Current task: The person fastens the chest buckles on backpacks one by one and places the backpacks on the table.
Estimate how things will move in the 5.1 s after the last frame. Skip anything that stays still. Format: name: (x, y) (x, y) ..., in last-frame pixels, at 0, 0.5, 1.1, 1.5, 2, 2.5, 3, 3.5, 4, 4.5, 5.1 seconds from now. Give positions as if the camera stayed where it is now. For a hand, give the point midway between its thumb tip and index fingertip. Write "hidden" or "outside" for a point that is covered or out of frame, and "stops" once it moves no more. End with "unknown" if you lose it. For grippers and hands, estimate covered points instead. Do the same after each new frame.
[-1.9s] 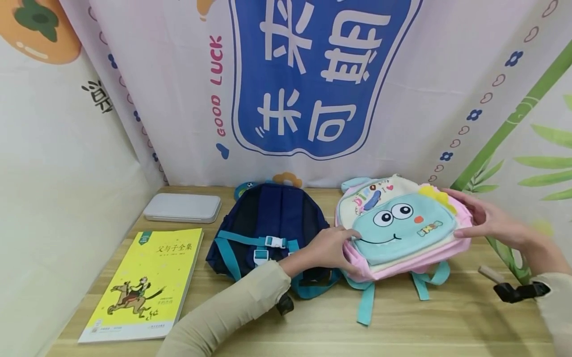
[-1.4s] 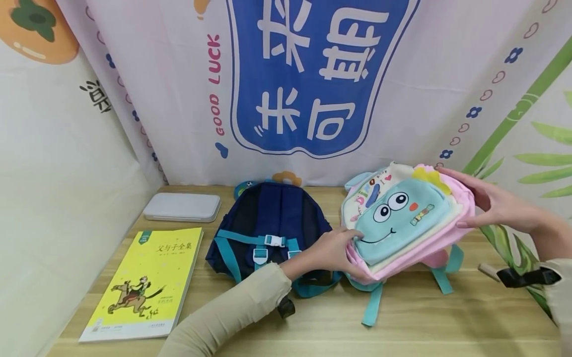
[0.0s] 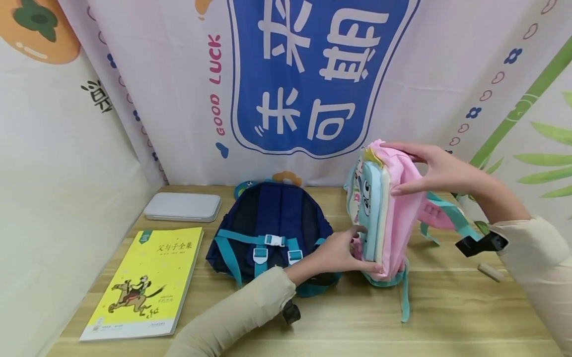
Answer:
pink cartoon backpack with teal straps: (386, 211) (378, 213) (369, 215) (365, 216) (358, 217) (354, 219) (358, 222) (370, 228) (383, 233) (389, 233) (389, 232)
left hand: (364, 246) (348, 200) (349, 168) (343, 170) (336, 170) (324, 171) (322, 184) (326, 205) (332, 230) (337, 244) (338, 248)
right hand: (379, 169) (365, 171) (350, 176) (346, 178) (350, 186) (355, 218) (363, 226) (381, 237) (393, 246) (398, 247) (397, 249)

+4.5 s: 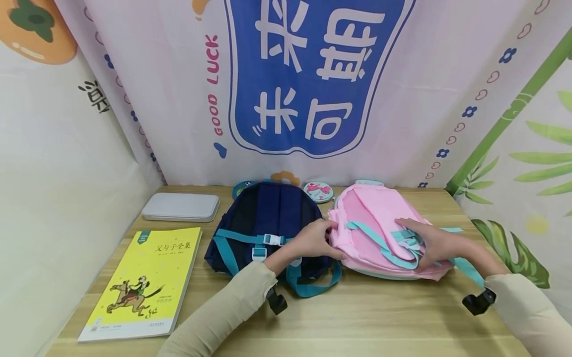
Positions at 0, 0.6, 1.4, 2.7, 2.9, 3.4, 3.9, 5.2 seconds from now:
left hand: (335, 242) (336, 246) (333, 245) (382, 234) (388, 236) (394, 242) (396, 243) (387, 242)

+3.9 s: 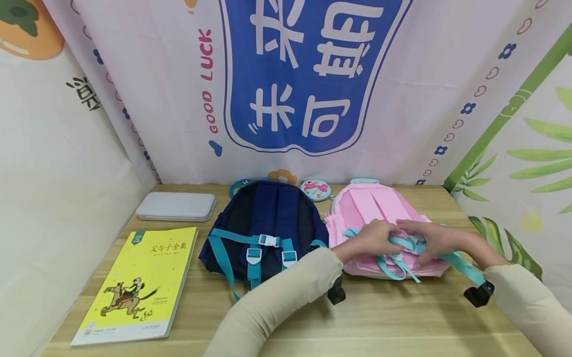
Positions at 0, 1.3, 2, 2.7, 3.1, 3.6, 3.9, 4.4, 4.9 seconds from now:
left hand: (394, 242) (385, 241) (375, 238) (368, 235) (366, 233) (364, 236) stops

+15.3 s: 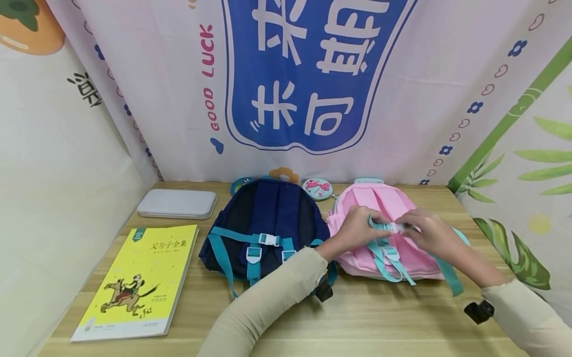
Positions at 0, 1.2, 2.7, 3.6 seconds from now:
right hand: (391, 228) (385, 227) (383, 236) (381, 238)

